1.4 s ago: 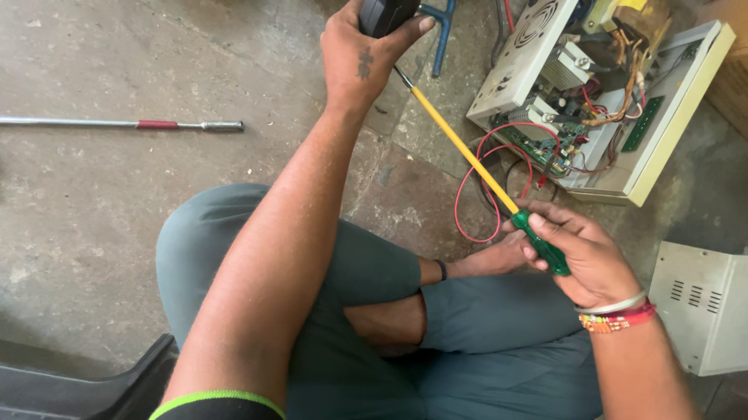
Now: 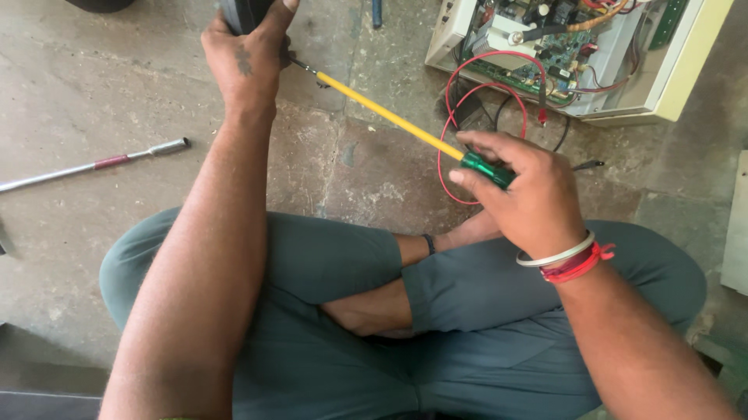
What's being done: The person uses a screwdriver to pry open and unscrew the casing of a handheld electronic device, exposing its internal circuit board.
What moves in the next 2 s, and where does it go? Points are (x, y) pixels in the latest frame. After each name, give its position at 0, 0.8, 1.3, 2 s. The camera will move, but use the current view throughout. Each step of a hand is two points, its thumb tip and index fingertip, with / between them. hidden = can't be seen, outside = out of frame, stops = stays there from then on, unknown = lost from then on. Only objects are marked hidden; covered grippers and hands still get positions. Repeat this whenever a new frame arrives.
black multimeter body: (245, 14) (252, 15) (260, 20) (277, 34)
left hand: outside/(271, 18) outside/(275, 16) (303, 6)/(284, 22) (316, 21)/(292, 34)
right hand: (459, 172)/(466, 136) (459, 162)/(480, 114) (466, 161)/(471, 128) (441, 151)/(456, 128)

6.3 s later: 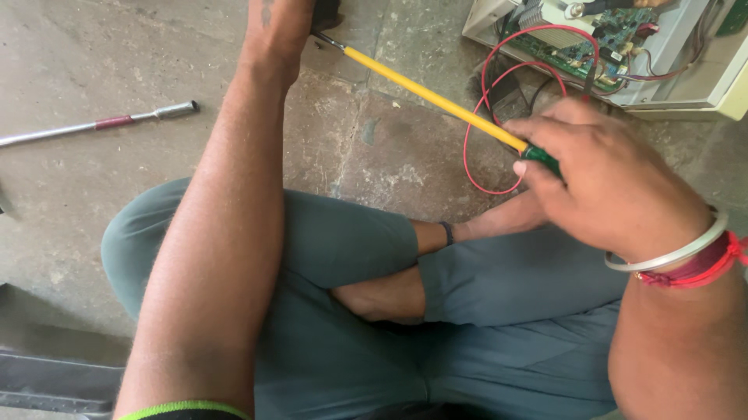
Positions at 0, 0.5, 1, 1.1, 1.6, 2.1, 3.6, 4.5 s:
yellow screwdriver with green handle: (462, 113) (463, 97) (437, 111) (438, 109) (444, 99) (454, 96) (472, 96) (477, 98)
black multimeter body: (325, 12) (311, 5) outside outside (298, 5) (313, 2) hidden hidden
right hand: (516, 166)/(509, 119) (564, 137)/(533, 101) (499, 158)/(484, 138) (489, 162)/(489, 128) (498, 137)/(497, 104) (502, 124)/(505, 135) (473, 114)/(494, 100) (468, 111)/(491, 102)

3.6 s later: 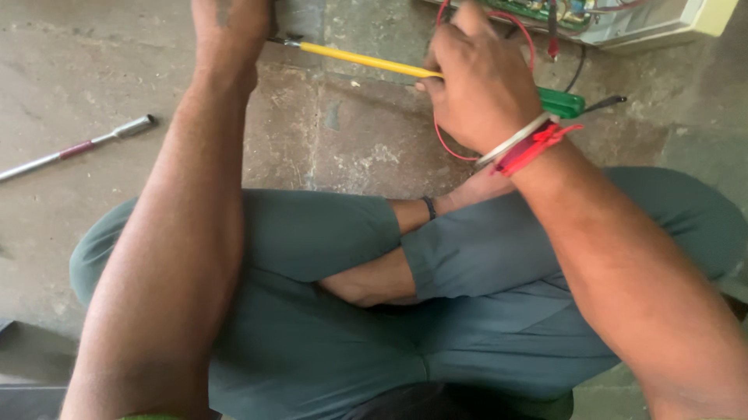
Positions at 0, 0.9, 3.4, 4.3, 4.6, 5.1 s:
yellow screwdriver with green handle: (409, 70) (417, 71) (391, 136) (322, 137) stops
black multimeter body: hidden hidden hidden (347, 69) (351, 62) (371, 62)
black multimeter back cover: hidden hidden hidden (361, 48) (364, 42) (386, 43)
right hand: (423, 88)/(442, 70) (419, 86)/(442, 73) (389, 156)/(401, 130) (345, 100)/(358, 13) (348, 95)/(351, 11) (360, 61)/(369, 5)

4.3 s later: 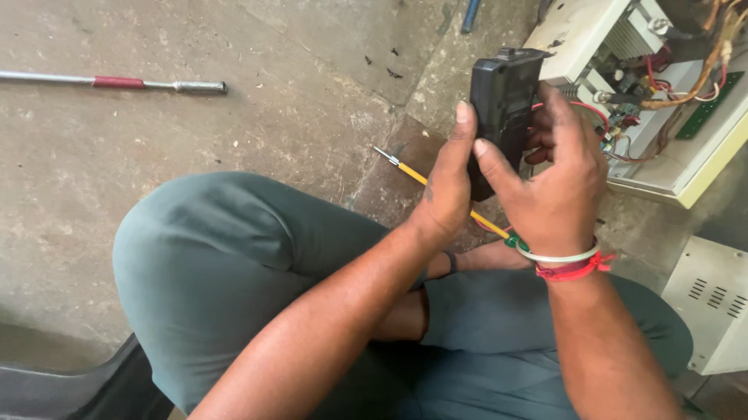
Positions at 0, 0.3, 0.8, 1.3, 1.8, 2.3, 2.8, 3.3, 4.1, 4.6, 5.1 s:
black multimeter body: (491, 123) (498, 118) (494, 120) (509, 132) (528, 128) (530, 123) (522, 131) (516, 132) (502, 131) (466, 114) (490, 101)
black multimeter back cover: (517, 114) (522, 111) (519, 114) (526, 141) hidden hidden hidden hidden hidden (491, 111) (514, 99)
left hand: (461, 105)/(529, 109) (464, 107)/(528, 117) (464, 109)/(515, 122) (466, 114)/(534, 120) (487, 121)/(532, 108) (490, 115)/(523, 99) (472, 103)/(518, 109) (462, 101)/(519, 111) (471, 121)/(514, 110) (415, 82)/(493, 78) (467, 50)/(504, 37)
right hand: (480, 148)/(542, 91) (485, 145)/(538, 87) (517, 126)/(542, 86) (481, 137)/(549, 98) (485, 167)/(574, 103) (495, 170)/(556, 85) (492, 169)/(546, 100) (484, 169)/(540, 97) (476, 170)/(529, 93) (480, 173)/(519, 93) (526, 177)/(555, 106)

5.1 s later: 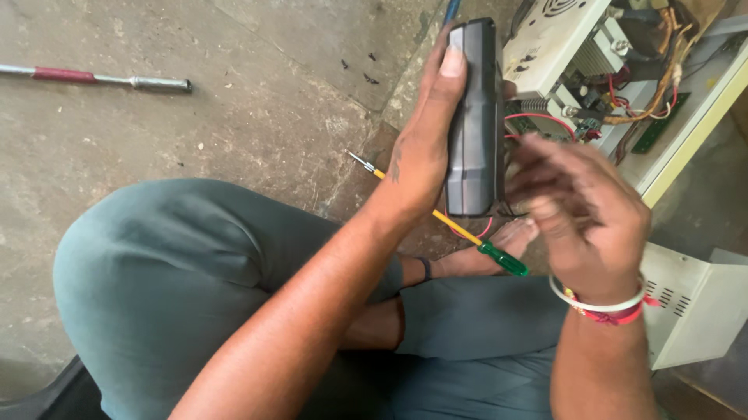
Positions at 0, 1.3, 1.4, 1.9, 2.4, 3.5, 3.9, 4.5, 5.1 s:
black multimeter body: (470, 119) (476, 156) (478, 156) (468, 165) (471, 151) (470, 153) (475, 152) (469, 149) (468, 152)
black multimeter back cover: (496, 119) (498, 146) (500, 147) (495, 146) (496, 143) (555, 138) (571, 137) (571, 131) (558, 134)
left hand: (450, 64)/(486, 51) (454, 107)/(500, 122) (455, 107)/(500, 125) (440, 90)/(504, 110) (433, 82)/(510, 106) (409, 69)/(517, 105) (411, 56)/(528, 69) (399, 51)/(526, 63) (398, 57)/(527, 75)
right hand: (505, 202)/(537, 130) (458, 158)/(497, 129) (459, 157)/(496, 128) (457, 166)/(501, 117) (461, 169)/(501, 125) (616, 139)/(552, 122) (640, 135)/(549, 120) (640, 133)/(558, 111) (629, 138)/(568, 111)

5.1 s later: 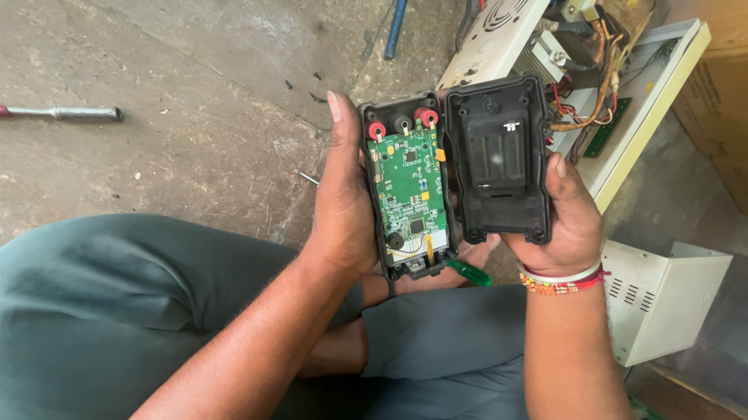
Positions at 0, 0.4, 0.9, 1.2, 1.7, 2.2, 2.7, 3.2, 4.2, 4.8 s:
black multimeter body: (408, 187) (407, 187) (406, 187) (407, 187) (406, 187) (407, 188) (406, 188) (410, 193) (413, 202) (417, 198)
black multimeter back cover: (499, 160) (495, 160) (494, 159) (494, 159) (495, 159) (496, 160) (495, 160) (512, 165) (521, 177) (521, 170)
left hand: (326, 100)/(457, 109) (330, 102)/(437, 110) (329, 101)/(442, 115) (329, 98)/(445, 116) (329, 97)/(449, 111) (329, 98)/(449, 115) (328, 98)/(447, 114) (326, 101)/(460, 109) (336, 98)/(471, 116) (340, 100)/(471, 116)
right hand: (563, 161)/(507, 137) (559, 161)/(504, 123) (556, 159)/(503, 130) (557, 159)/(503, 130) (557, 159)/(504, 130) (558, 159)/(507, 129) (558, 162)/(504, 136) (570, 178)/(521, 136) (580, 186)/(525, 134) (590, 178)/(511, 123)

